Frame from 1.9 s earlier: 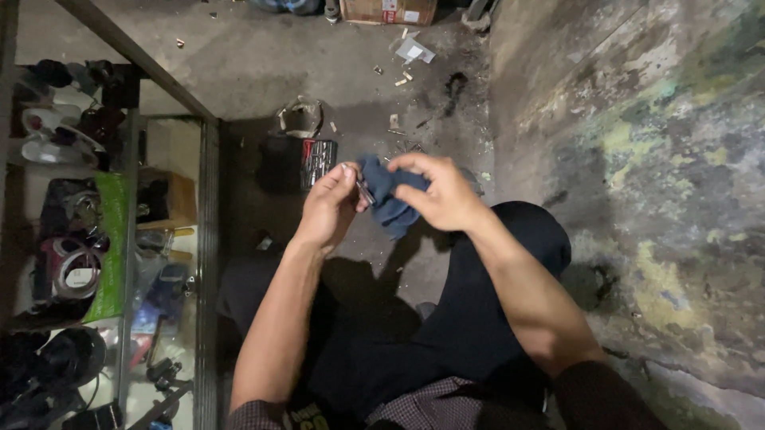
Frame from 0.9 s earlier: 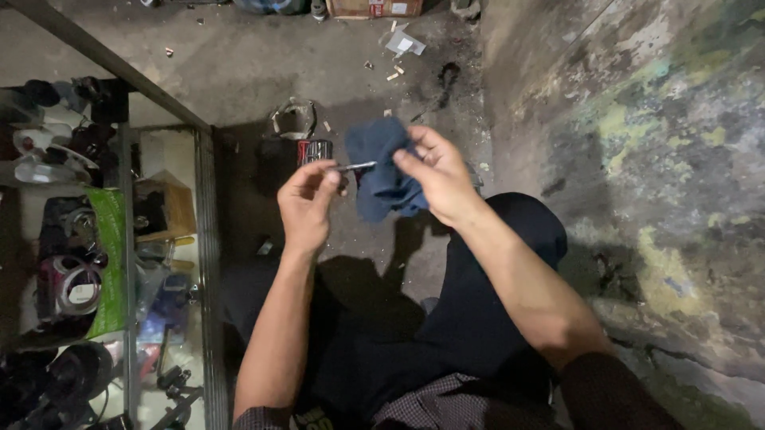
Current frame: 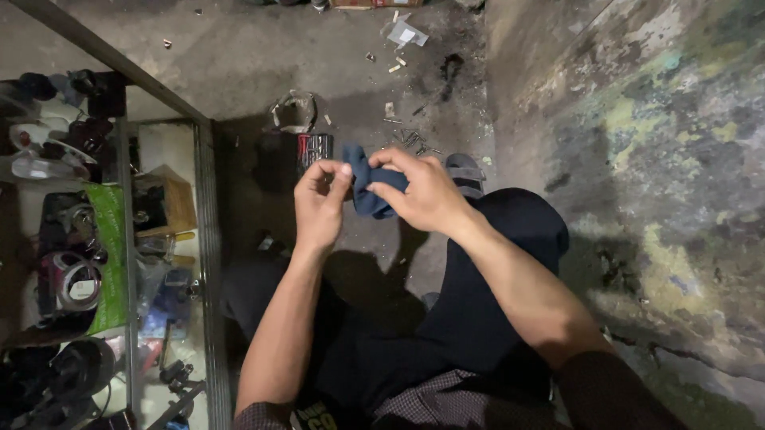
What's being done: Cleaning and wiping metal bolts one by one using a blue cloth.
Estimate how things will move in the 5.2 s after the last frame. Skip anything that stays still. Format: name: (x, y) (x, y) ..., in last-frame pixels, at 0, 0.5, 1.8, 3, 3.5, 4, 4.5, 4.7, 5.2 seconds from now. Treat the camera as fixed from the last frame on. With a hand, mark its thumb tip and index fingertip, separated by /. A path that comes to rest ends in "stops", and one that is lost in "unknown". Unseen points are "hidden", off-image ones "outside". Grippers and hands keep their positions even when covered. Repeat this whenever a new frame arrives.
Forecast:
blue cloth: (372, 185) (381, 178) (385, 208) (396, 154) (379, 158) (364, 168) (361, 166) (370, 166) (383, 195)
thin metal bolt: (355, 171) (348, 168) (355, 182) (364, 187) (338, 167) (344, 178) (336, 169) (356, 182) (355, 177)
left hand: (346, 169)/(345, 178) (327, 161)/(334, 161) (358, 193)/(360, 179) (356, 192)/(352, 184) (332, 173)/(334, 164) (330, 175)/(339, 185) (328, 168)/(337, 174) (338, 171)/(349, 172) (348, 176)/(347, 167)
right hand: (371, 189)/(373, 164) (381, 183)/(387, 156) (374, 185)/(362, 183) (405, 141)/(397, 131) (394, 143)/(388, 122) (381, 177)/(378, 153) (379, 184)/(380, 154) (384, 156)/(381, 134) (376, 185)/(368, 164)

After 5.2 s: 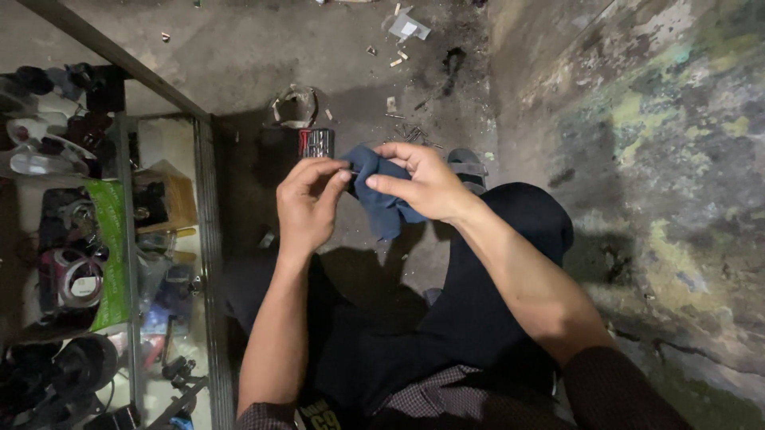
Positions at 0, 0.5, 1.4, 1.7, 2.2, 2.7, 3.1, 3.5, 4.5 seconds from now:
blue cloth: (381, 191) (363, 181) (358, 177) (358, 166) (384, 136) (372, 155) (365, 174) (389, 161) (386, 205)
thin metal bolt: (353, 173) hidden hidden (323, 163) (322, 162) (306, 165) (343, 178) (370, 184) hidden
left hand: (345, 173)/(344, 163) (333, 164)/(331, 177) (322, 162)/(323, 164) (334, 163)/(340, 163) (310, 163)/(319, 157) (290, 166)/(300, 157) (331, 166)/(344, 170) (371, 191)/(361, 171) (364, 187)/(361, 176)
right hand: (373, 181)/(365, 160) (360, 193)/(363, 163) (352, 188)/(357, 158) (366, 172)/(363, 148) (402, 134)/(405, 107) (394, 162)/(397, 128) (373, 179)/(371, 156) (407, 155)/(410, 124) (377, 189)/(368, 187)

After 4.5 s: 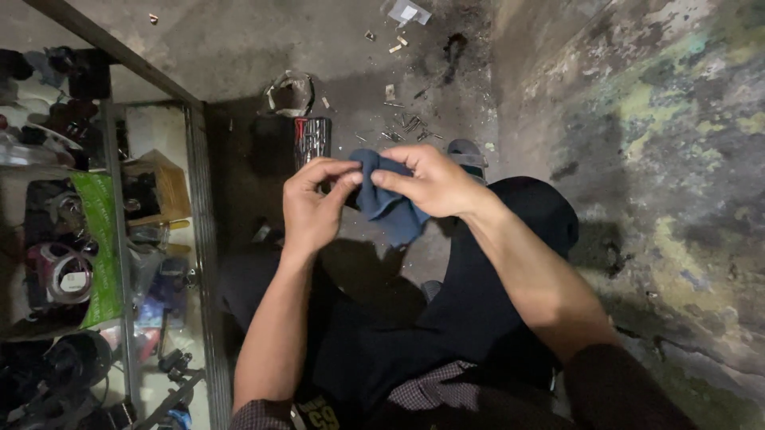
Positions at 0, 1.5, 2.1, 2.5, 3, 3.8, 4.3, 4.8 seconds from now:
blue cloth: (385, 197) (375, 150) (379, 189) (380, 179) (361, 165) (366, 179) (381, 153) (368, 157)
thin metal bolt: hidden hidden (351, 172) (349, 172) (346, 173) hidden hidden (361, 155)
left hand: (363, 178)/(360, 167) (339, 167)/(326, 133) (342, 175)/(344, 160) (353, 175)/(343, 168) (335, 162)/(341, 185) (333, 181)/(344, 202) (318, 164)/(326, 190) (356, 181)/(352, 178)
right hand: (376, 180)/(367, 179) (389, 148)/(381, 127) (382, 149)/(368, 150) (368, 160)/(364, 158) (367, 179)/(373, 155) (376, 188)/(375, 167) (396, 132)/(381, 125) (375, 157)/(377, 130)

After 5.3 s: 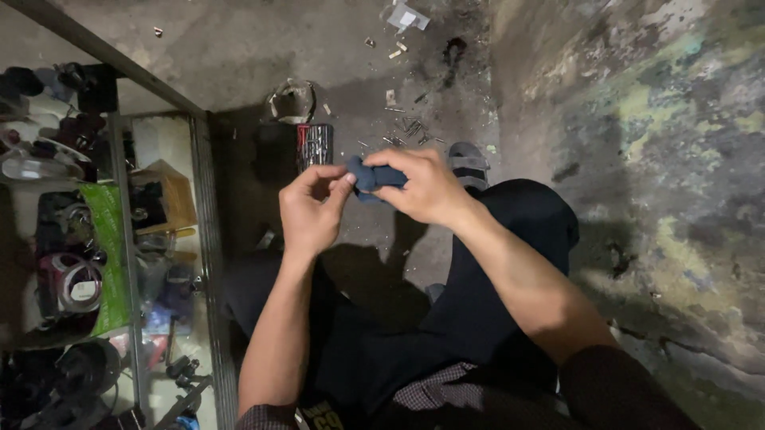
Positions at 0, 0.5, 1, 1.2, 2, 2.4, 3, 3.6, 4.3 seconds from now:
blue cloth: (373, 179) (375, 185) (365, 180) (366, 174) (381, 164) (380, 172) (379, 178) (376, 194) (367, 181)
thin metal bolt: hidden hidden hidden (337, 172) (342, 194) (355, 177) (338, 175) hidden hidden
left hand: (351, 180)/(345, 174) (339, 184)/(339, 169) (338, 176)/(338, 180) (323, 164)/(330, 177) (344, 193)/(353, 189) (353, 188)/(348, 183) (342, 179)/(328, 168) (343, 182)/(341, 177) (331, 172)/(333, 184)
right hand: (371, 190)/(367, 162) (364, 192)/(364, 167) (363, 190)/(362, 168) (368, 188)/(365, 162) (376, 168)/(384, 139) (384, 161)/(384, 130) (369, 176)/(372, 143) (360, 196)/(357, 195) (359, 192)/(363, 168)

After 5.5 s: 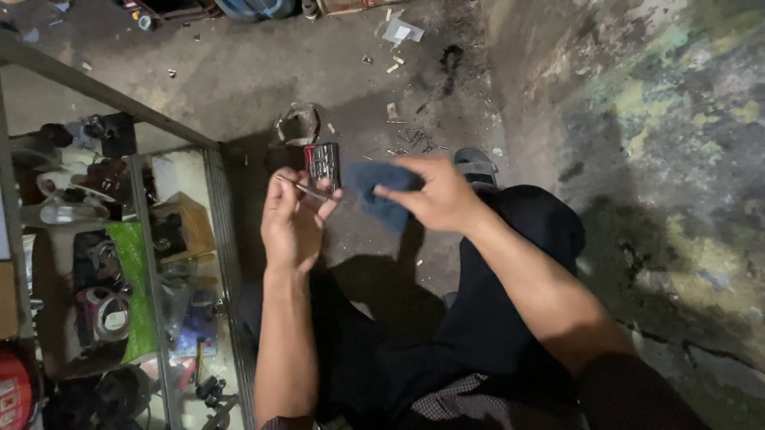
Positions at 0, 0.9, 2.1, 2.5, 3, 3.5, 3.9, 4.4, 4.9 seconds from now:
blue cloth: (382, 191) (381, 183) (374, 198) (372, 202) (363, 204) stops
thin metal bolt: (308, 189) (340, 197) (351, 198) hidden hidden hidden (339, 196) hidden hidden
left hand: (284, 180)/(298, 181) (346, 203)/(330, 181) (355, 205)/(351, 194) (349, 198)/(347, 195) (340, 189)/(336, 205) (337, 188)/(334, 200) (334, 188)/(335, 192) (340, 185)/(334, 203) (333, 182)/(340, 196)
right hand: (379, 202)/(371, 178) (379, 180)/(367, 168) (364, 220)/(368, 205) (365, 212)/(376, 199) (364, 212)/(367, 195) (362, 207)/(367, 194) stops

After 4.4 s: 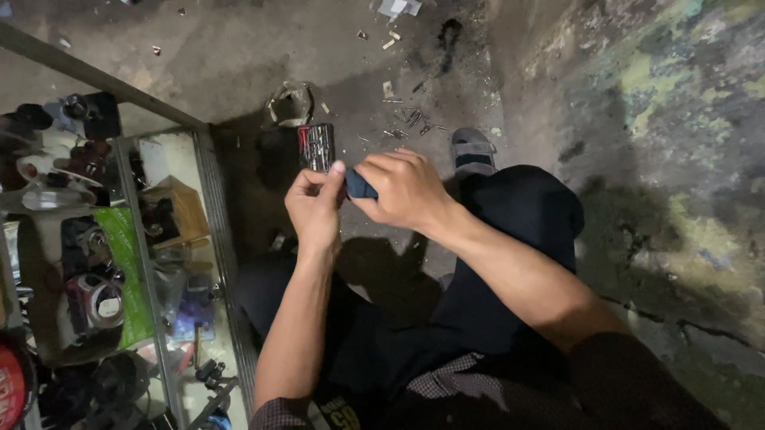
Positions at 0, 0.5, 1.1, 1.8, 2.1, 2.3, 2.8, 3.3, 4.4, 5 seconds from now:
blue cloth: (360, 185) (360, 183) (396, 144) (384, 165) (409, 147) (392, 159) (397, 147) (374, 172) (390, 152) (367, 172)
thin metal bolt: hidden hidden (340, 175) (359, 181) (351, 177) (356, 174) (344, 162) (352, 172) (344, 174) (334, 172)
left hand: (340, 168)/(333, 186) (332, 165)/(339, 179) (348, 181)/(354, 186) (359, 185)/(352, 181) (349, 182)/(349, 180) (348, 178)/(349, 177) (337, 173)/(348, 176) (346, 175)/(341, 171) (320, 176)/(313, 175) (330, 173)/(325, 160)
right hand: (359, 193)/(365, 176) (360, 189)/(370, 175) (382, 154)/(389, 133) (369, 157)/(372, 147) (410, 121)/(401, 120) (391, 144)/(382, 130) (403, 118)/(390, 116) (365, 181)/(365, 160) (385, 165)/(382, 148) (361, 185)/(361, 164)

